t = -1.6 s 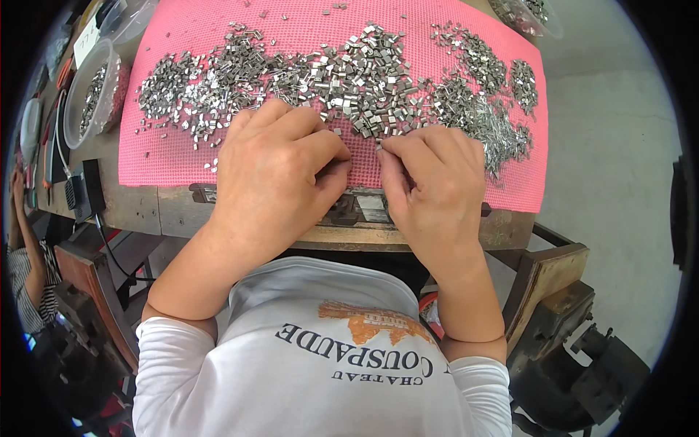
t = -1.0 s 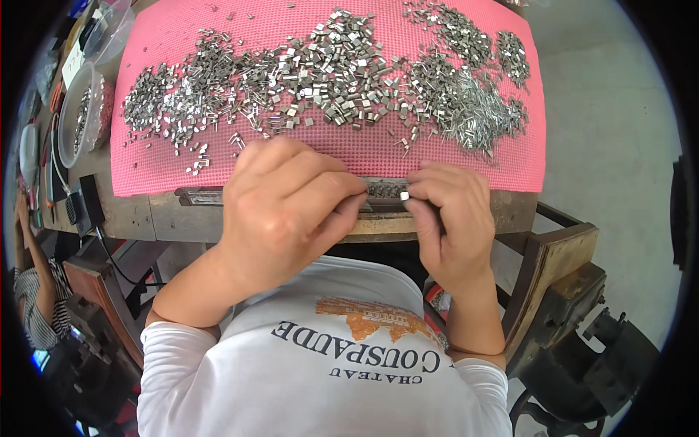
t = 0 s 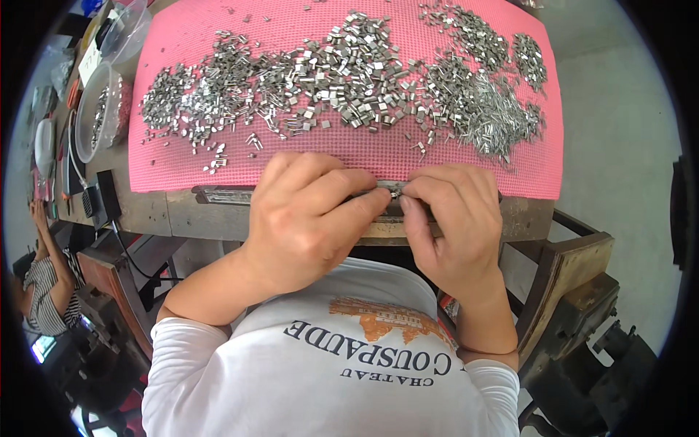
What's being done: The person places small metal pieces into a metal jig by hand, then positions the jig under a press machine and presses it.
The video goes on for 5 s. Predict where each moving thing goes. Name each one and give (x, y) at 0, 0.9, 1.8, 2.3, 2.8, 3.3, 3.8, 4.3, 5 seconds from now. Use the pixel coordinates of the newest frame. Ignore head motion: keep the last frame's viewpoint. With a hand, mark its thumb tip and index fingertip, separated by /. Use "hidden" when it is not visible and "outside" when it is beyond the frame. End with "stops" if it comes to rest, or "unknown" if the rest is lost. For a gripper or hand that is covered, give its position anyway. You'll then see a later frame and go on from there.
left hand: (361, 212)/(380, 193) (311, 135)/(311, 122) (312, 146)/(315, 131) (317, 146)/(319, 129) (319, 144)/(324, 129) (324, 147)/(323, 136) (317, 144)/(319, 132) (376, 200)/(389, 190) (389, 202)/(402, 182)
right hand: (409, 204)/(411, 189) (409, 181)/(396, 156) (405, 149)/(399, 133) (406, 149)/(402, 137) (398, 137)/(386, 126) (401, 143)/(386, 130) (394, 132)/(389, 123) (443, 194)/(443, 186) (436, 203)/(435, 186)

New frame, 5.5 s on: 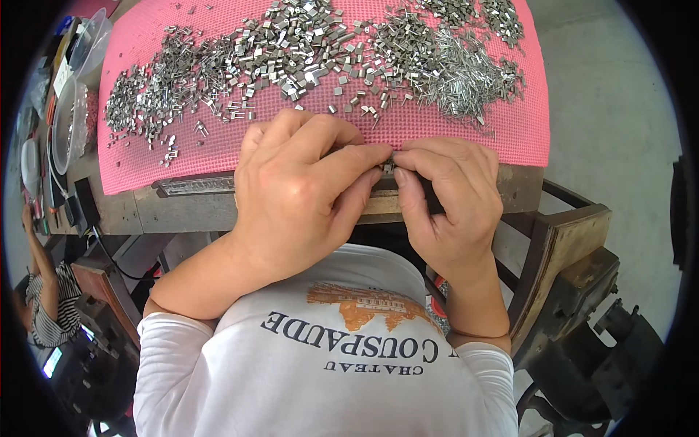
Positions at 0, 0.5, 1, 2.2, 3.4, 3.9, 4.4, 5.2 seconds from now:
hinged metal jig: (386, 177) (386, 177) (386, 177) (386, 177) (386, 177) (386, 177) (321, 175) (408, 181)
left hand: (354, 174)/(375, 148) (286, 143)/(301, 108) (300, 119)/(296, 109) (290, 131)/(292, 119) (355, 171)/(363, 158) (367, 174)/(383, 157) (249, 189)/(247, 155) (388, 230)/(430, 232)
right hand: (401, 174)/(404, 158) (413, 159)/(408, 146) (372, 115)/(359, 98) (354, 124)/(334, 108) (432, 164)/(432, 157) (415, 170)/(414, 155) (421, 185)/(430, 161) (427, 181)/(463, 146)

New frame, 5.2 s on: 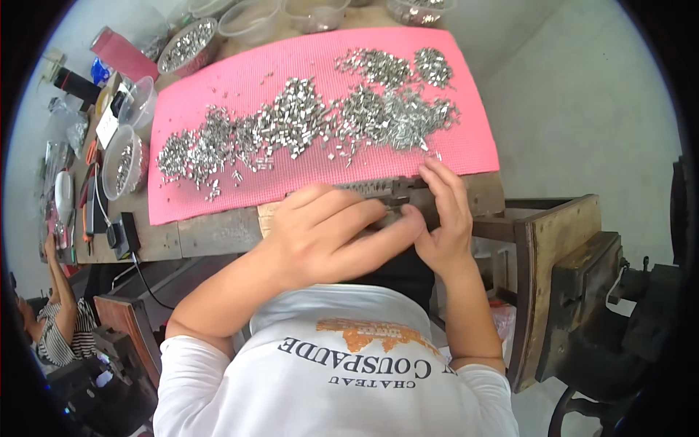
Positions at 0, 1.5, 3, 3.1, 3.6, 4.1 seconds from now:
hinged metal jig: (377, 194) (346, 197) stops
left hand: (371, 237)/(396, 224) (326, 171)/(343, 162) (306, 185)/(306, 178) (306, 183)/(308, 176) (308, 183)/(306, 175) (333, 195)/(337, 185)
right hand: (406, 206)/(422, 168) (468, 118)/(467, 108) (461, 162)/(468, 156) (455, 170)/(462, 162) (405, 197)/(398, 186) (384, 198)/(380, 189)

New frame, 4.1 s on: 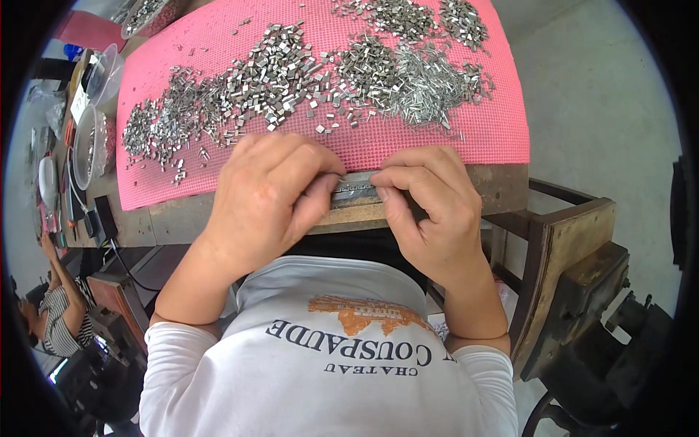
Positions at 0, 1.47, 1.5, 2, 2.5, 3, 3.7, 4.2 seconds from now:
thin metal pin: hidden hidden hidden hidden hidden (385, 161) (366, 184) (363, 184)
left hand: (324, 179)/(329, 169) (325, 199)/(335, 185) (326, 201)/(333, 187) (326, 188)/(333, 163) (321, 144)/(319, 136) (313, 151)/(316, 140) (332, 188)/(337, 175) (333, 192)/(343, 181)
right hand: (386, 186)/(382, 179) (395, 187)/(376, 168) (398, 186)/(378, 166) (403, 160)/(396, 141) (375, 123)/(374, 118) (398, 166)/(396, 156) (380, 184)/(381, 178) (375, 184)/(381, 179)

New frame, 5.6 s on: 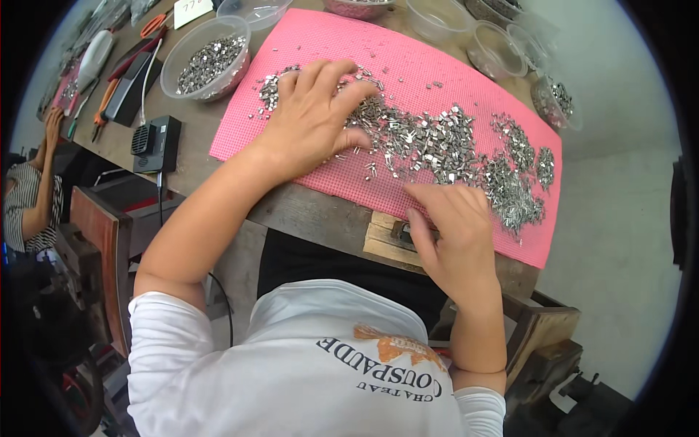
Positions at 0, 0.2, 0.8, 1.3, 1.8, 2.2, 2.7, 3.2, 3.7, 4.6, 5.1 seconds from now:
small narrow metal piece: hidden hidden hidden hidden hidden hidden hidden hidden hidden (449, 212) (440, 242)
left hand: (365, 140)/(369, 91) (348, 102)/(348, 74) (335, 164)/(341, 153) (329, 166)/(332, 160) (330, 183)/(334, 177) (393, 231)/(403, 225) (405, 237)/(415, 232) (407, 245)/(421, 236) (355, 172)/(349, 165) (361, 192)/(366, 189) (413, 239)/(425, 236)
right hand: (415, 214)/(411, 190) (396, 191)/(389, 173) (388, 181)/(392, 176) (457, 244)/(460, 234) (438, 251)/(442, 243) (432, 249)/(437, 240) (450, 245)/(453, 226) (454, 243)/(457, 228) (419, 212)/(421, 200) (449, 221)/(454, 211) (443, 249)/(452, 241)

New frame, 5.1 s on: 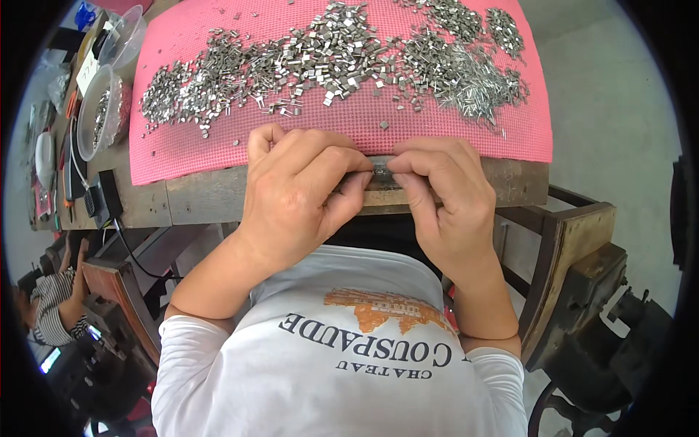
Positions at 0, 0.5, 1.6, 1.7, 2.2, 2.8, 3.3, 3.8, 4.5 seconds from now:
small pronged metal piece: hidden hidden (277, 116) (270, 121) (273, 139) (302, 143) (331, 149) (388, 165) hidden
left hand: (352, 176)/(358, 169) (350, 175)/(359, 165) (261, 123)/(261, 115) (256, 131)/(259, 119) (256, 140)/(261, 129) (295, 139)/(294, 133) (318, 149)/(322, 140) (370, 167)/(375, 163) (441, 176)/(426, 169)
right hand: (398, 176)/(398, 164) (391, 178)/(389, 165) (322, 129)/(304, 118) (306, 120)/(295, 114) (351, 115)/(340, 107) (415, 179)/(417, 168) (405, 179)/(405, 165) (419, 177)/(418, 150) (477, 159)/(469, 137)

